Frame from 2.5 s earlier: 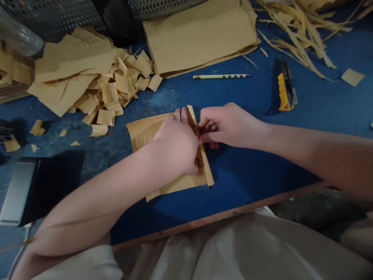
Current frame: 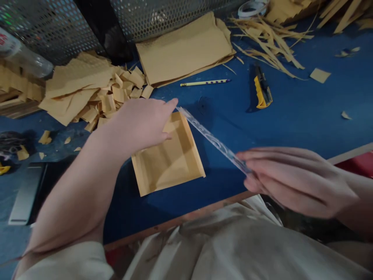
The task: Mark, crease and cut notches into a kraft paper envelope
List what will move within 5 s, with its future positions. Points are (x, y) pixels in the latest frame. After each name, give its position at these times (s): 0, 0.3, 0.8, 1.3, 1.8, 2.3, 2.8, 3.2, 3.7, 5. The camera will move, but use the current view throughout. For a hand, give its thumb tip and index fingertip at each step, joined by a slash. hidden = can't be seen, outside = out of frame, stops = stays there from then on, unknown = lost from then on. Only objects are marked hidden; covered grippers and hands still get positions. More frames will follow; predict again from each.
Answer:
clear plastic stencil ruler: (214, 142) (207, 141) (188, 143) (187, 144) (184, 146) stops
small clear plastic protractor piece: (203, 103) (203, 103) (203, 103) (203, 103) (203, 103) (203, 103) (203, 103) (198, 112) hidden hidden
left hand: (167, 133)/(175, 104) (180, 139)/(186, 103) (174, 134)/(178, 121) (174, 135)/(177, 123) (185, 159)/(176, 122) (190, 173)/(179, 125) stops
right hand: (246, 180)/(252, 196) (218, 164)/(220, 168) (198, 175)/(189, 164) (196, 173)/(190, 164) (194, 175)/(187, 154) (193, 170)/(185, 155) (202, 112)/(205, 98) (196, 111)/(189, 106) (192, 124)/(180, 120) (184, 111)/(181, 116)

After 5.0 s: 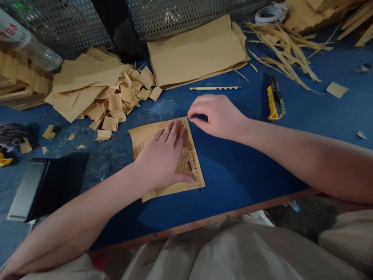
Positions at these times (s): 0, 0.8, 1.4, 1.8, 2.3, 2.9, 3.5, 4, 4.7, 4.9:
clear plastic stencil ruler: (187, 154) (188, 153) (186, 154) (180, 155) (176, 155) (178, 155) (187, 153) stops
small clear plastic protractor piece: hidden (198, 158) hidden hidden hidden (202, 118) stops
left hand: (193, 181)/(183, 131) (192, 182)/(182, 131) (192, 180)/(183, 130) (183, 179)/(175, 131) (180, 180)/(172, 132) (182, 180)/(173, 133) (192, 181)/(183, 132) stops
right hand: (192, 117)/(188, 122) (204, 156)/(201, 163) (216, 196)/(217, 201) (211, 149)/(207, 145) (202, 133)/(199, 133) (196, 161)/(202, 159) (197, 161)/(193, 153) stops

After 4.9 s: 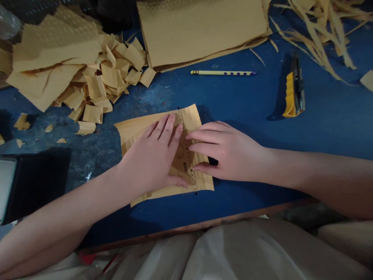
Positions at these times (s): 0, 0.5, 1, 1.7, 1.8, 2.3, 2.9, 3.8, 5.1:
right hand: (192, 165)/(190, 151) (191, 165)/(190, 152) (192, 166)/(190, 151) (191, 166)/(189, 151) (191, 165)/(190, 152) (191, 166)/(190, 152) (191, 166)/(190, 153) (207, 124)/(206, 107) (188, 119)/(185, 105)

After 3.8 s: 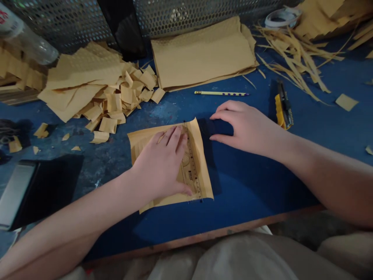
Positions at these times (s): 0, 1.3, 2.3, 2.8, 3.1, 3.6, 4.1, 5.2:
small clear plastic protractor piece: (209, 127) hidden hidden hidden hidden (196, 163) (201, 191) (189, 111)
right hand: (210, 135)/(209, 120) (193, 130)/(191, 119) (189, 133)/(186, 124) (189, 133)/(190, 122) (191, 141)/(192, 129) (197, 162)/(196, 154) (205, 199)/(201, 192) (196, 122)/(190, 112)

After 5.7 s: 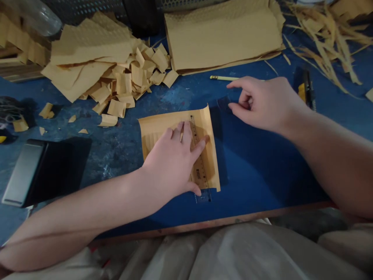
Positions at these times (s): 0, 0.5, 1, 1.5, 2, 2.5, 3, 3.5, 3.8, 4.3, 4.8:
clear plastic stencil ruler: (198, 159) (197, 182) (229, 211) (219, 147) (206, 145) (203, 146) (202, 147) (199, 148) (197, 148) stops
left hand: (200, 192)/(202, 135) (182, 171)/(192, 149) (180, 133)/(197, 98) (190, 139)/(207, 115) (189, 134)/(199, 121) (190, 132)/(196, 123) (190, 133)/(196, 120) (193, 148)/(195, 124) (190, 155)/(192, 124) (194, 169)/(195, 124) (194, 175)/(197, 127)
right hand: (231, 107)/(223, 94) (208, 228)/(196, 207) (243, 247)/(236, 237) (234, 181)/(231, 184) (220, 186)/(212, 176) (211, 189)/(202, 169) (209, 180)/(202, 164) (214, 183)/(206, 168) (213, 182)/(203, 167) (203, 182)/(200, 161) (202, 184)/(199, 163)

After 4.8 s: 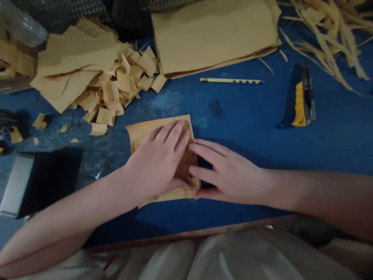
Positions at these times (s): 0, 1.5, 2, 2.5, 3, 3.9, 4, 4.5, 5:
small clear plastic protractor piece: (217, 108) (215, 117) (194, 133) (192, 130) (191, 112) (195, 145) (195, 150) (199, 185) (198, 183)
right hand: (192, 192)/(189, 171) (213, 124)/(211, 110) (198, 136)/(192, 134) (195, 129)/(195, 127) (192, 112)/(190, 110) (197, 147)/(198, 150) (199, 151)/(198, 154) (208, 192)/(207, 195) (207, 188)/(207, 194)

